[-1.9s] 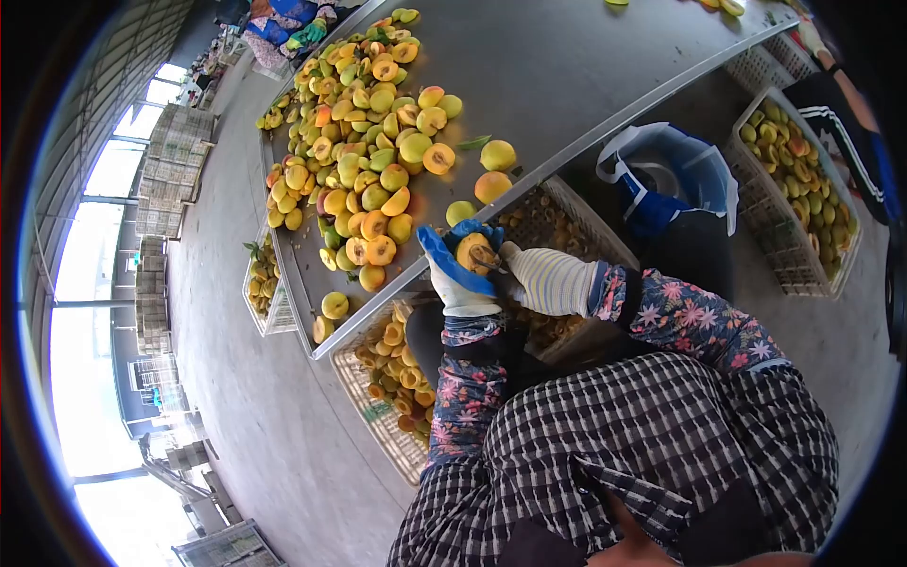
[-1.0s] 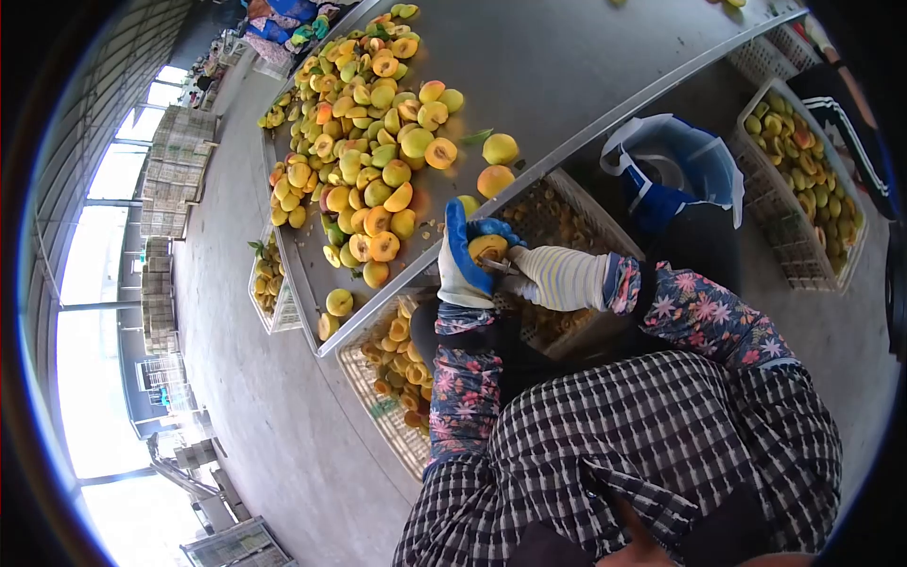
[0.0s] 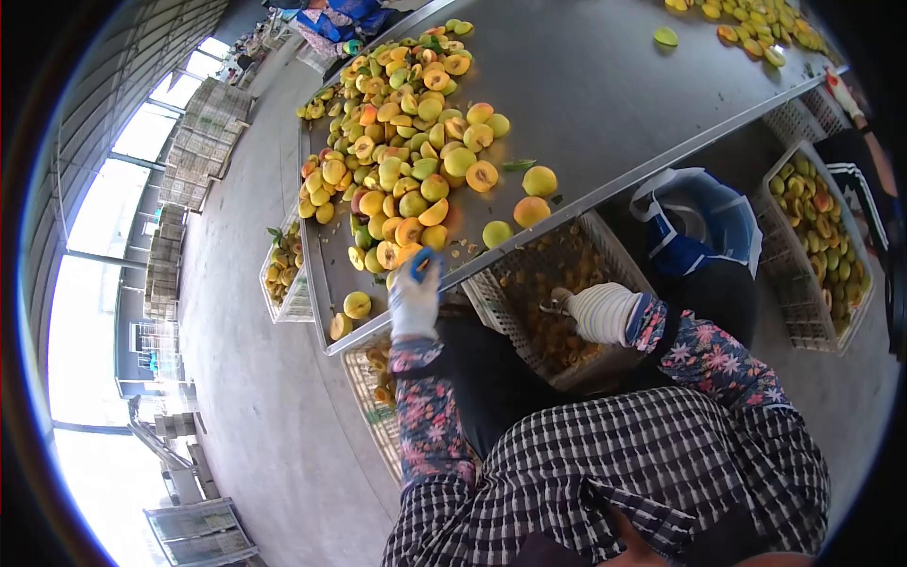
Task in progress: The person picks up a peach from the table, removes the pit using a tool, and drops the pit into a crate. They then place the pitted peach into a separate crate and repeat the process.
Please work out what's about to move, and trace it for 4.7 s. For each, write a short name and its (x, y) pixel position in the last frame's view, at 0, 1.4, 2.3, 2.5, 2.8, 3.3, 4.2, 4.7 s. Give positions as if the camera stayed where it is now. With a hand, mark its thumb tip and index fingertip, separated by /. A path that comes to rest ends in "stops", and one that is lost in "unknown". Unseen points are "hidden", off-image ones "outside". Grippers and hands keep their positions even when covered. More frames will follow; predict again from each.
metal pitting tool: (554, 309) (534, 264) (532, 278) (532, 273) (534, 276) (534, 267) (536, 275) (536, 279)
yellow-green peach half: (496, 234) (516, 251) (515, 266) (515, 263) (517, 267) (518, 253) (525, 260) (529, 263)
left hand: (439, 262)/(426, 254) (485, 235)/(518, 222) (474, 237)/(523, 247) (472, 235)/(522, 243) (482, 236)/(527, 250) (488, 242)/(515, 231) (495, 229)/(527, 238) (514, 221)/(537, 244)
right hand: (579, 325)/(562, 294) (545, 286)/(550, 264) (544, 294)/(550, 276) (544, 294)/(549, 271) (552, 286)/(554, 276) (537, 290)/(544, 273) (542, 298)/(544, 278) (542, 296)/(547, 283)

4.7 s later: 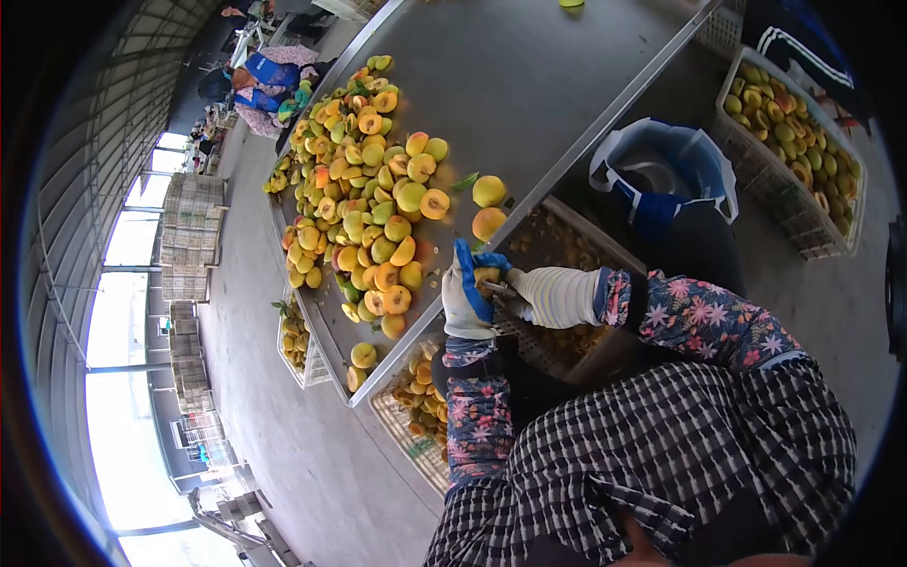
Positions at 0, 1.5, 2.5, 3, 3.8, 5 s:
metal pitting tool: (502, 291) (595, 305) (482, 305) (460, 305) (499, 300) (507, 310)
orange blushed peach half: (489, 224) (489, 224) (419, 256) (440, 310) (464, 307) (500, 289)
left hand: (459, 245)/(491, 258) (390, 332)/(378, 330) (395, 257)/(409, 239) (395, 310)/(427, 273) (409, 305)/(452, 278) (444, 256)/(500, 261)
right hand: (510, 305)/(515, 291) (644, 178)/(589, 134) unknown

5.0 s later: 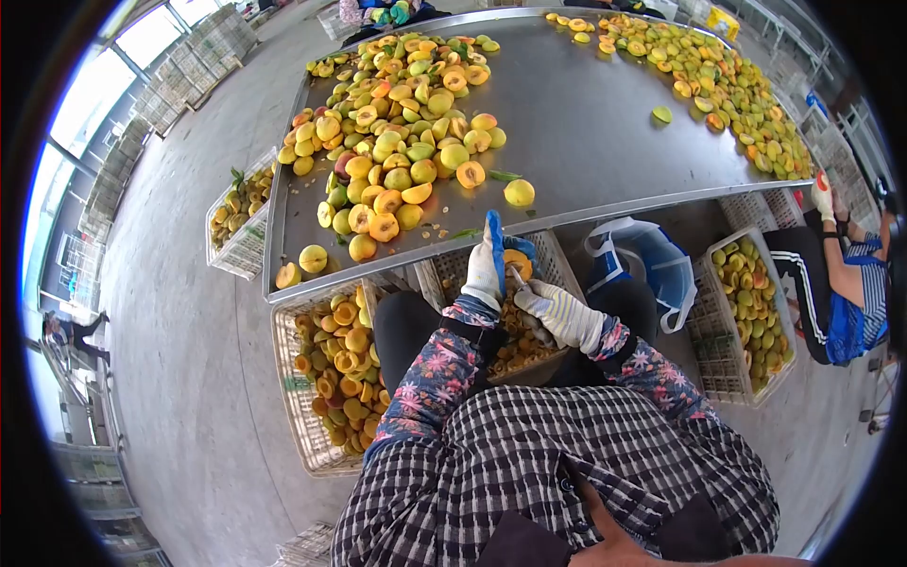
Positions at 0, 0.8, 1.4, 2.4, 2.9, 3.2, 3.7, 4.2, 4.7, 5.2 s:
metal pitting tool: (520, 282) (547, 274) (545, 270) (510, 253) (511, 270) (517, 260) (536, 258) (524, 273) (519, 286) (517, 289)
orange blushed peach half: (516, 265) (492, 233) hidden hidden hidden hidden hidden hidden hidden hidden
yellow peach half: (519, 193) (519, 193) (520, 193) (480, 245) (491, 257) (495, 248) (500, 256) (500, 268) stops
left hand: (491, 212)/(523, 246) (437, 226)/(450, 243) (532, 188)/(513, 173) (440, 210)/(479, 215) (463, 221)/(494, 227) (481, 214)/(511, 220) (483, 230)/(513, 219) (476, 223)/(510, 241) (476, 225)/(506, 245) (486, 226)/(512, 241)
right hand: (517, 293)/(515, 301) (546, 295)/(545, 292) (544, 288)/(541, 282) (515, 273)/(518, 263) (516, 296)/(526, 275) (522, 263)/(511, 266) (539, 271)/(530, 268) (530, 291)/(539, 277) (522, 301)/(529, 286) (518, 299)/(521, 292)

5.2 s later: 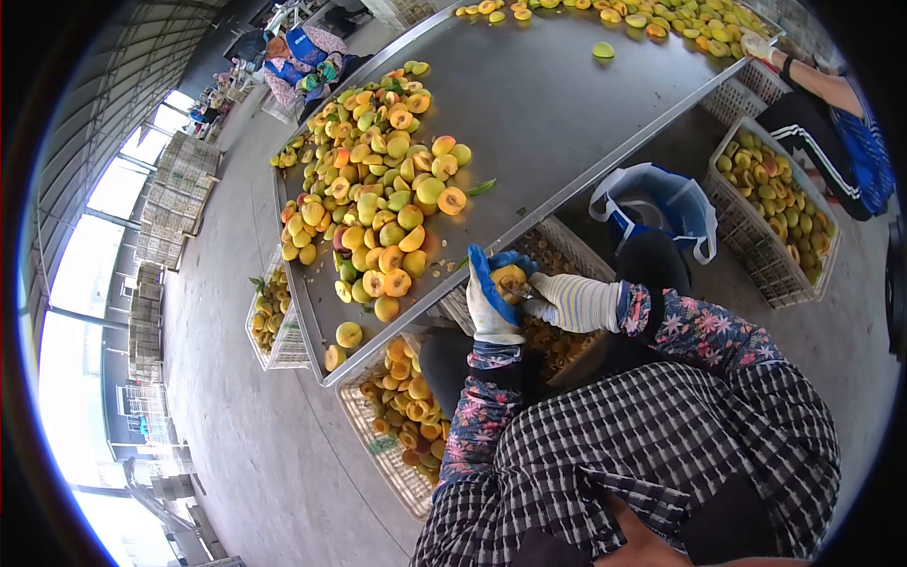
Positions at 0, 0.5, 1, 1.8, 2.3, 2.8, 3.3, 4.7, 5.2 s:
metal pitting tool: (526, 296) (526, 295) (528, 292) (540, 288) (553, 295) (547, 310) (548, 290) (521, 278) (524, 287)
yellow peach half: (509, 282) (515, 281) (520, 281) (530, 278) (463, 303) hidden hidden hidden hidden
orange peach half: (397, 282) (397, 282) (397, 282) (397, 282) (397, 282) (394, 282) (403, 273) (507, 273) (513, 277)
left hand: (469, 253)/(501, 255) (491, 246)/(516, 259) (501, 243)/(523, 258) (513, 240)/(539, 257) (437, 271)/(461, 283) (397, 284)/(375, 280) (389, 267)/(393, 262) (473, 269)/(486, 247) (473, 266)/(501, 258)
right hand: (530, 306)/(531, 296) (528, 310)/(522, 306) (531, 306)/(529, 310) (545, 291)/(554, 310) (561, 305)/(565, 297) (563, 318)/(544, 292) (560, 303)/(537, 271) (535, 297)/(527, 265) (541, 298)/(541, 277)

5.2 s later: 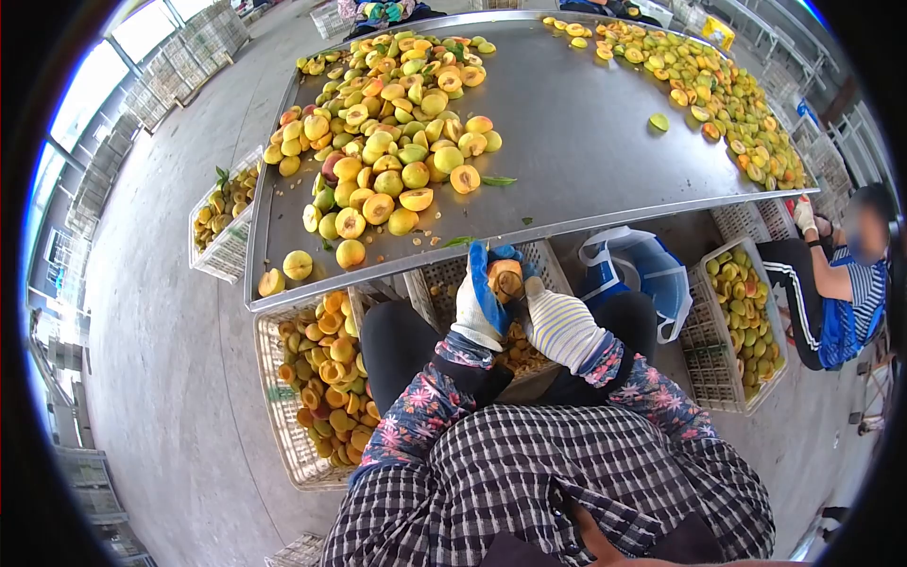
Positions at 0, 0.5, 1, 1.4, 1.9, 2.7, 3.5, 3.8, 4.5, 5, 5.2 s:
metal pitting tool: (516, 292) (511, 303) (514, 309) (522, 310) (537, 328) (524, 336) (503, 283) (526, 300) (711, 211) hidden hidden
orange peach half: (505, 278) (501, 281) (509, 286) (513, 289) (398, 290) hidden hidden hidden hidden hidden hidden
yellow peach half: (402, 221) (402, 221) (402, 221) (402, 221) (402, 221) (395, 213) (489, 269) hidden hidden hidden hidden
large orange-yellow peach half: (415, 198) (415, 198) (415, 198) (415, 198) (415, 198) (415, 198) (415, 198) (415, 198) (421, 205) (432, 191) (440, 208)
left hand: (477, 249)/(505, 254) (485, 249)/(508, 258) (492, 247)/(520, 268) (502, 243)/(529, 270) (378, 254)/(403, 268) (419, 216)/(402, 210) (464, 242)/(490, 241) (357, 285)/(353, 281) (433, 199)/(410, 190) (437, 186)/(435, 184) (440, 193)/(452, 191)
right hand: (528, 309)/(535, 289) (517, 318)/(518, 296) (508, 324)/(508, 310) (530, 308)/(522, 334) (539, 342)/(544, 327) (530, 353)/(533, 331) (509, 304)/(521, 289) (532, 320)/(540, 307) (707, 241)/(708, 217) (714, 282)/(715, 263) (710, 285)/(709, 266)

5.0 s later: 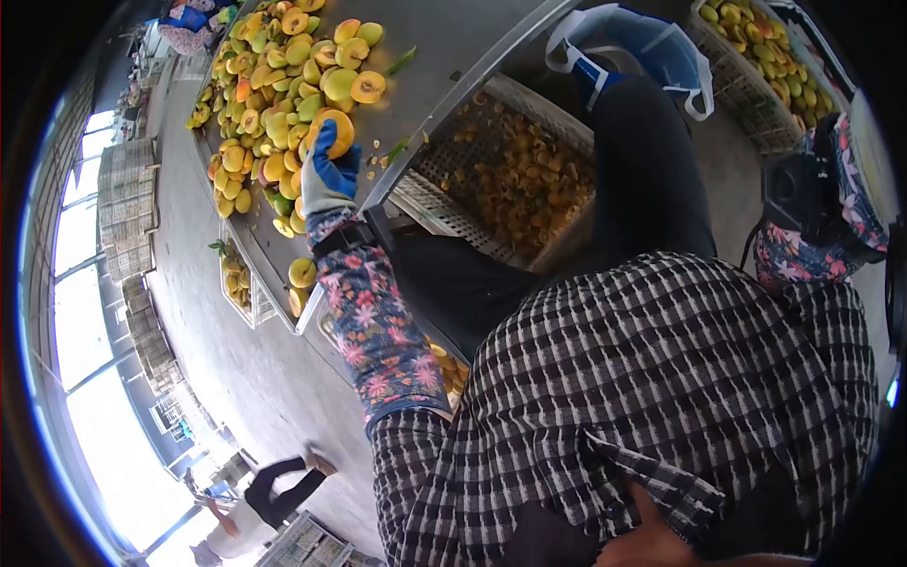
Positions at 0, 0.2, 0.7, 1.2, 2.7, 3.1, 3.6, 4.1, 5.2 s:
metal pitting tool: hidden hidden hidden (434, 159) (456, 186) (442, 195) (447, 194) (497, 177) (481, 202)
large orange-yellow peach half: (332, 133) (333, 151) (393, 154) (409, 160) (431, 175) (426, 179) (435, 162) hidden hidden
left hand: (328, 127)/(331, 124) (316, 143)/(332, 127) (336, 160)/(366, 124) (378, 161)/(390, 130) (361, 157)/(430, 141) (354, 162)/(428, 142) (368, 146)/(425, 132) (318, 285)/(324, 284) (273, 197)/(265, 199)
right hand: (712, 25)/outside (706, 32)/(688, 4) (604, 28)/(572, 17) (455, 179)/(459, 141) (471, 200)/(473, 179) (446, 208)/(467, 225) (456, 203)/(481, 227) (531, 190)/(503, 165) (504, 213)/(484, 194)

